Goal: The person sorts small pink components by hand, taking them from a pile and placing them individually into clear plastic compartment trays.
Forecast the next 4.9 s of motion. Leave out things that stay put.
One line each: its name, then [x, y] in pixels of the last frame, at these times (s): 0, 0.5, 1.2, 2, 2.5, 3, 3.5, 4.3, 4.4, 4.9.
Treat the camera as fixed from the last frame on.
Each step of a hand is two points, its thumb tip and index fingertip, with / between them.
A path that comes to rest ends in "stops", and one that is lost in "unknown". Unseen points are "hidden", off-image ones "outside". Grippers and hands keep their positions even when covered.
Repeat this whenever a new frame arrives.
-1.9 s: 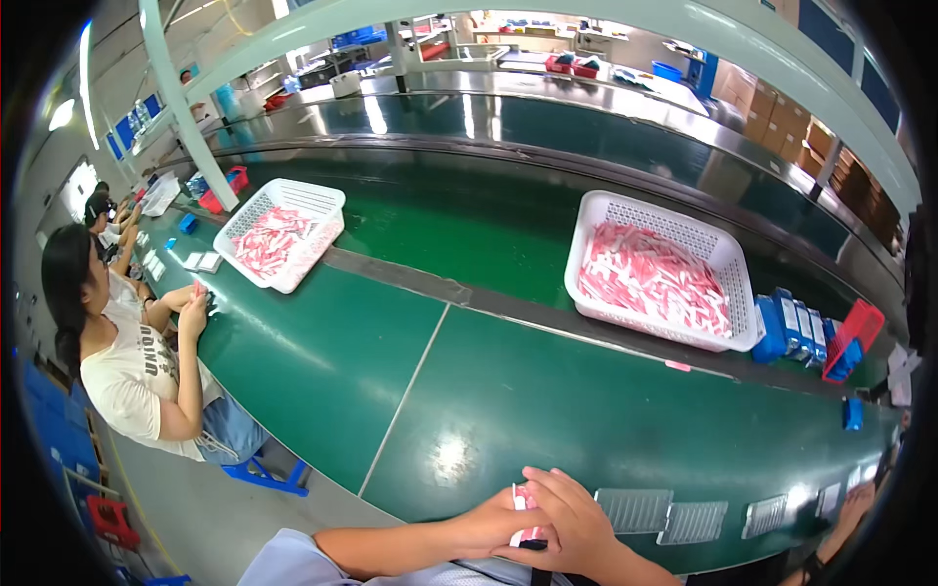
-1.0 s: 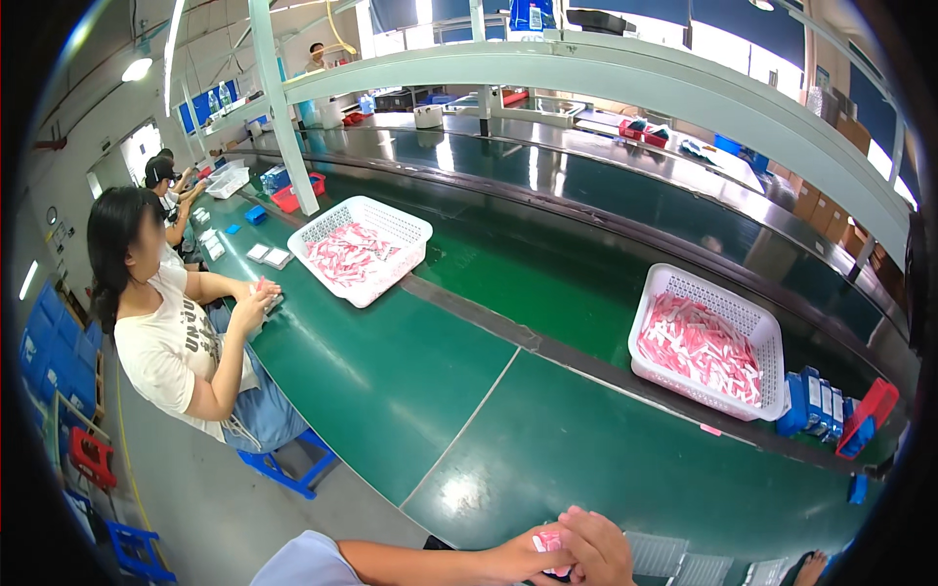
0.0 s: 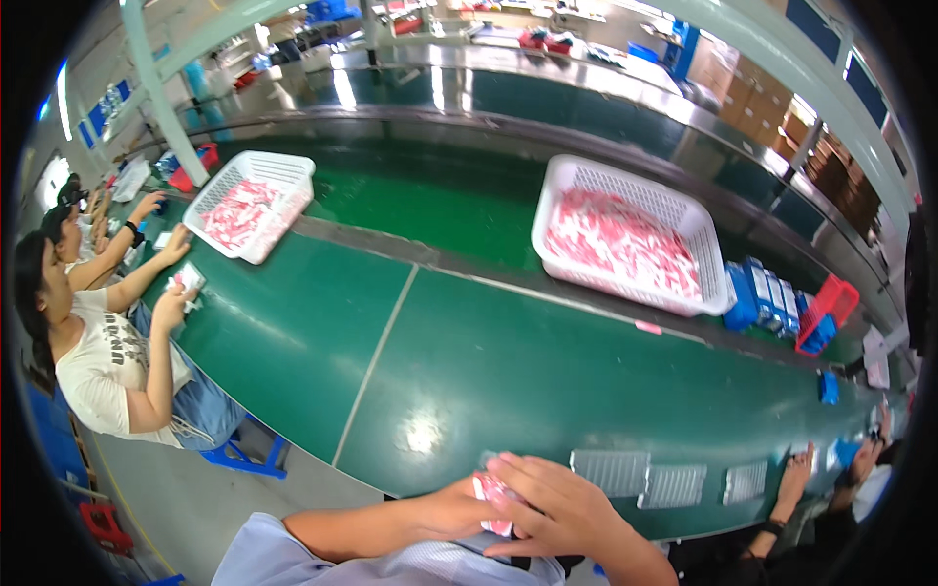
bunch of pink and white components: [494, 502] [498, 487] [489, 484] [471, 476] [443, 460] [436, 460] [470, 487] [479, 483] [481, 486] [477, 496]
pink and white stick: hidden hidden hidden [519, 474] [496, 472] stops
pink and white stick: hidden hidden hidden hidden [545, 450] [503, 476] stops
left hand: [511, 503]/[533, 493] [522, 487]/[533, 481] [505, 489]/[524, 472] [495, 481]/[509, 470] [467, 466]/[478, 450] [458, 473]/[466, 461] [490, 501]/[507, 495] [495, 496]/[516, 465] [496, 499]/[515, 465] [492, 502]/[509, 499]
right hand: [491, 534]/[492, 491] [500, 514]/[511, 458] [500, 516]/[519, 454] [537, 487]/[542, 480] [567, 455]/[560, 451] [505, 511]/[506, 497] [517, 491]/[523, 481] [508, 493]/[511, 469] [507, 495]/[508, 473] [519, 512]/[522, 500]

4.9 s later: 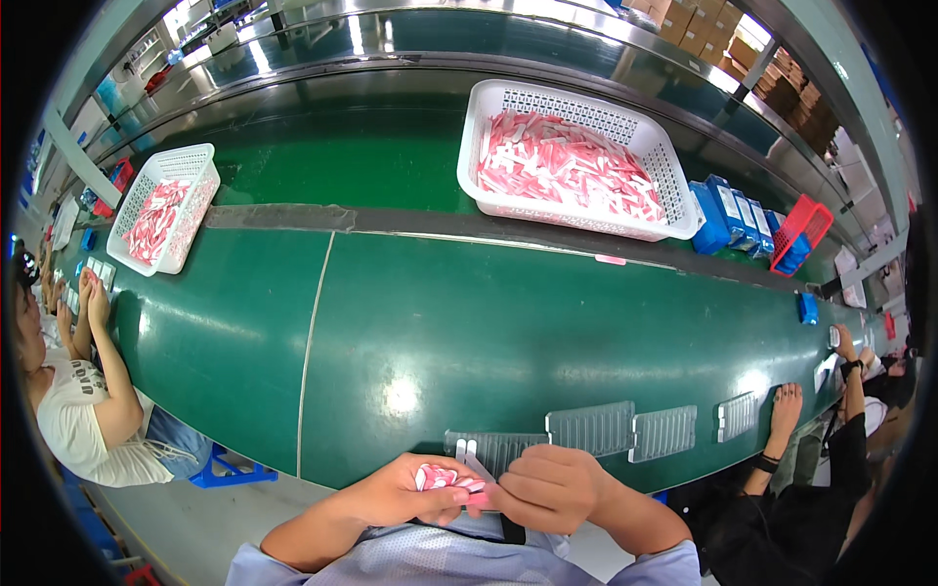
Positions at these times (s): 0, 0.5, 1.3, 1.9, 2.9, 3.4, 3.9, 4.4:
bunch of pink and white components: [447, 483] [442, 475] [417, 466] [419, 463] [419, 463] [425, 460] [427, 474] [431, 462]
left hand: [465, 488]/[484, 478] [472, 479]/[485, 467] [441, 471]/[450, 462] [443, 466]/[452, 458] [446, 473]/[456, 464] [450, 467]/[463, 461] [452, 477]/[459, 472] [448, 468]/[470, 456]
right hand: [496, 495]/[495, 484] [489, 475]/[487, 462] [494, 459]/[480, 420] [486, 513]/[486, 481] [504, 458]/[493, 429] [533, 464]/[533, 460] [548, 466]/[551, 469] [518, 452]/[516, 419]

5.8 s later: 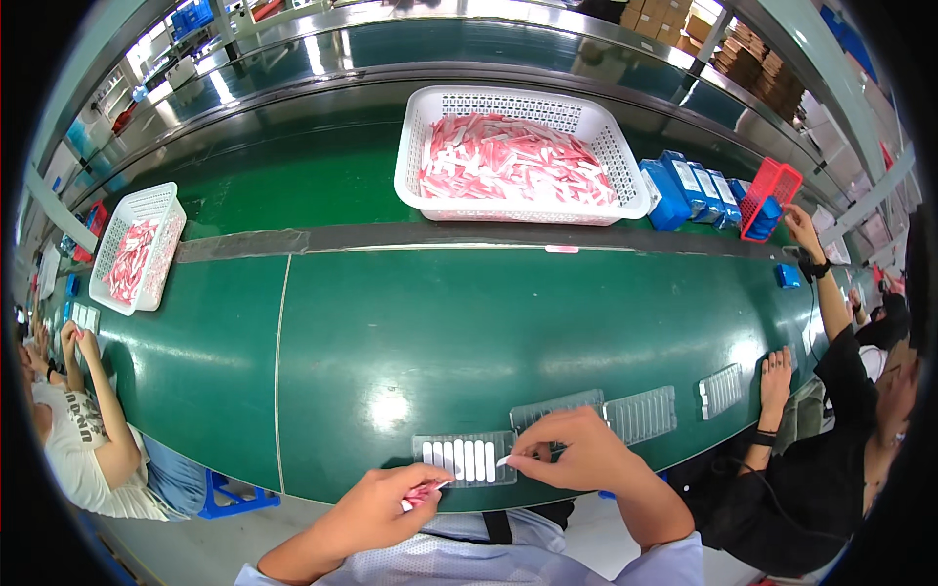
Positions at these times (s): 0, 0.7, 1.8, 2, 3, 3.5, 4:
bunch of pink and white components: [422, 494] [393, 494] [404, 476] [405, 476] [405, 481] [402, 474] [392, 476]
left hand: [438, 502]/[453, 478] [412, 501]/[423, 485] [436, 488]/[416, 426] [435, 490]/[416, 428] [435, 495]/[458, 492] [427, 481]/[452, 470] [427, 489]/[414, 447]
right hand: [519, 459]/[519, 452] [507, 494]/[500, 462] [478, 481]/[462, 471] [480, 481]/[464, 477] [440, 470]/[435, 458] [471, 449]/[459, 436] [491, 446]/[487, 437]

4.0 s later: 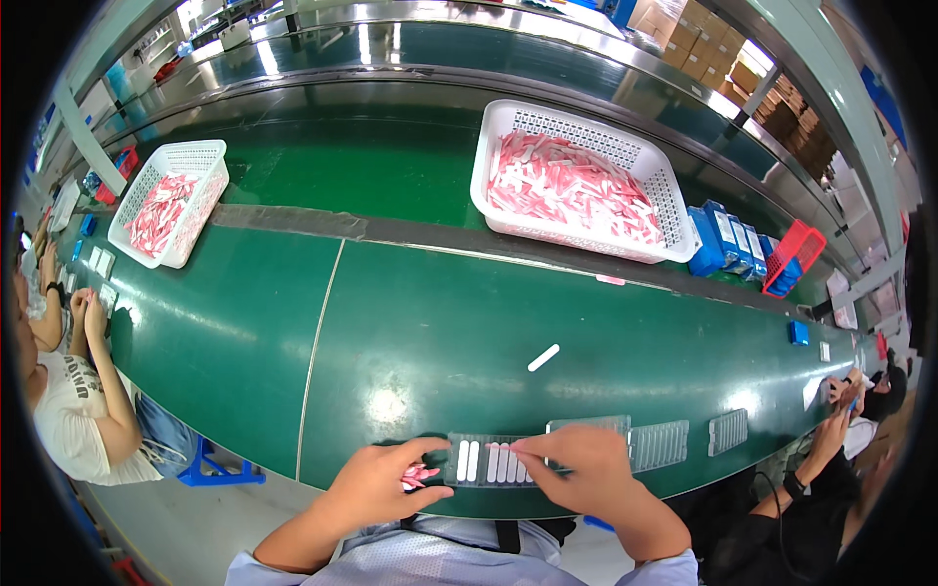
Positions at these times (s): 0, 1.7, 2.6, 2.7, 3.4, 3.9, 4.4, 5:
bunch of pink and white components: [418, 476] [566, 374] [477, 470] [478, 472] [464, 461] [435, 452] stops
clear plastic compartment tray: [658, 445] [653, 457] [616, 439] stops
pink and white stick: hidden hidden hidden hidden [502, 464] [498, 427] [491, 438] [493, 438]
left hand: [452, 493]/[445, 450] [597, 398]/[598, 384] [500, 486]/[516, 437] [499, 484]/[515, 438] [492, 468]/[500, 480] [462, 454]/[477, 456] [450, 449]/[462, 451] [452, 454]/[465, 447]
right hand: [527, 457]/[526, 448] [619, 485]/[648, 441] [512, 481]/[510, 460] [508, 482]/[506, 464] [518, 460]/[507, 443] [512, 432]/[505, 422] [495, 431]/[491, 406] [510, 443]/[506, 434]

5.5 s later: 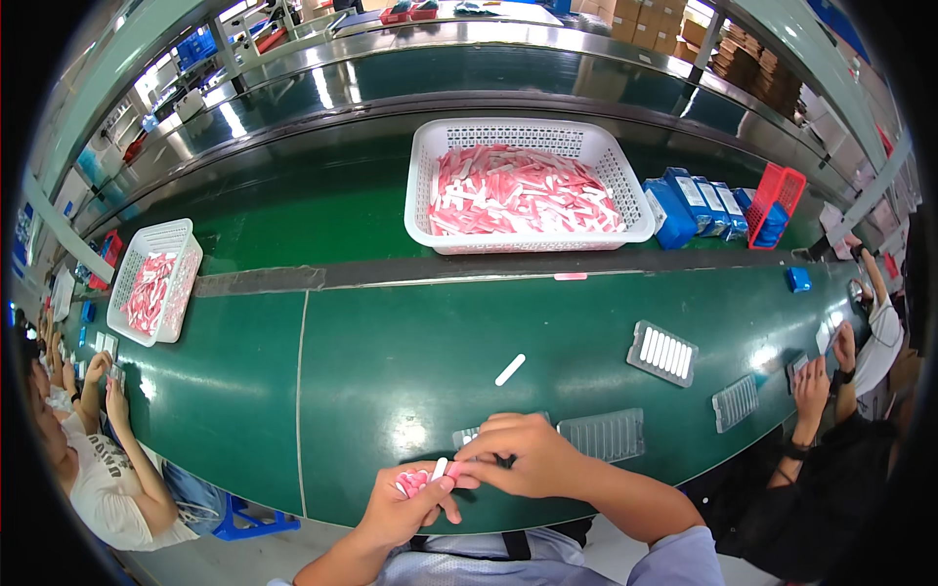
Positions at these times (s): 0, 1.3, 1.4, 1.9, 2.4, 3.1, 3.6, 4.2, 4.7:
bunch of pink and white components: [424, 479] [405, 476] [409, 477] [412, 475] [434, 492] [437, 480] [427, 482] [464, 491] [457, 491]
pink and white stick: hidden [491, 420] [493, 419] [487, 452] stops
pink and white stick: hidden [423, 418] [423, 418] [423, 418] [433, 424] [499, 449] stops
left hand: [448, 481]/[463, 471] [431, 472]/[444, 463] [434, 472]/[447, 465] [437, 474]/[450, 468] [460, 494]/[474, 481] [463, 482]/[477, 471] [457, 490]/[465, 474] [496, 497]/[515, 494] [488, 487]/[502, 479]
right hand: [472, 468]/[466, 452] [519, 408]/[515, 410] [520, 407]/[517, 408] [494, 443]/[471, 414] [446, 429]/[446, 411] [509, 479]/[503, 456] [522, 472]/[520, 454] [518, 491]/[503, 483] [514, 484]/[502, 456]

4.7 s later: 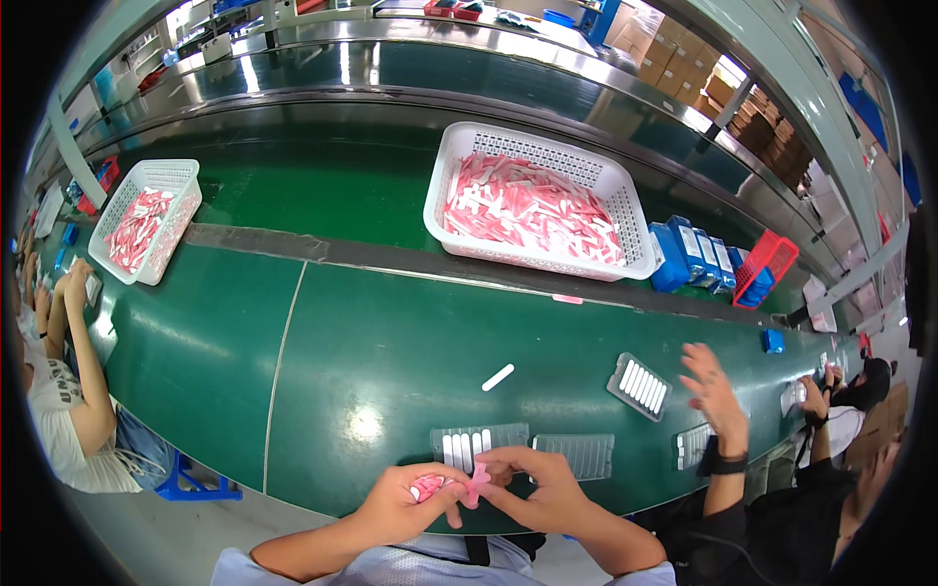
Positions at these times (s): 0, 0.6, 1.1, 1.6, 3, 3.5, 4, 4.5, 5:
bunch of pink and white components: [429, 488] [430, 482] [451, 491] [412, 471] [446, 494] [450, 488] [443, 483] [401, 447] [418, 452]
clear plastic compartment tray: [479, 450] [479, 450] [479, 450] [479, 450] [479, 450] [479, 450] [479, 450] [501, 420] [635, 376]
pink and white stick: [476, 485] [517, 440] [505, 448] [497, 449] [497, 449] hidden hidden hidden hidden
left hand: [461, 487]/[474, 482] [459, 488]/[466, 478] [477, 494]/[489, 481] [437, 478]/[457, 466] [464, 491]/[467, 464] [462, 488]/[463, 457] [455, 485]/[449, 456] [443, 456]/[435, 428] [451, 454]/[444, 433]
right hand: [488, 488]/[480, 459] [532, 456]/[535, 451] [508, 485]/[506, 463] [512, 479]/[505, 457] [521, 486]/[512, 450] [500, 488]/[485, 451] [490, 478]/[477, 430] [503, 450]/[496, 393] [621, 402]/[631, 356]

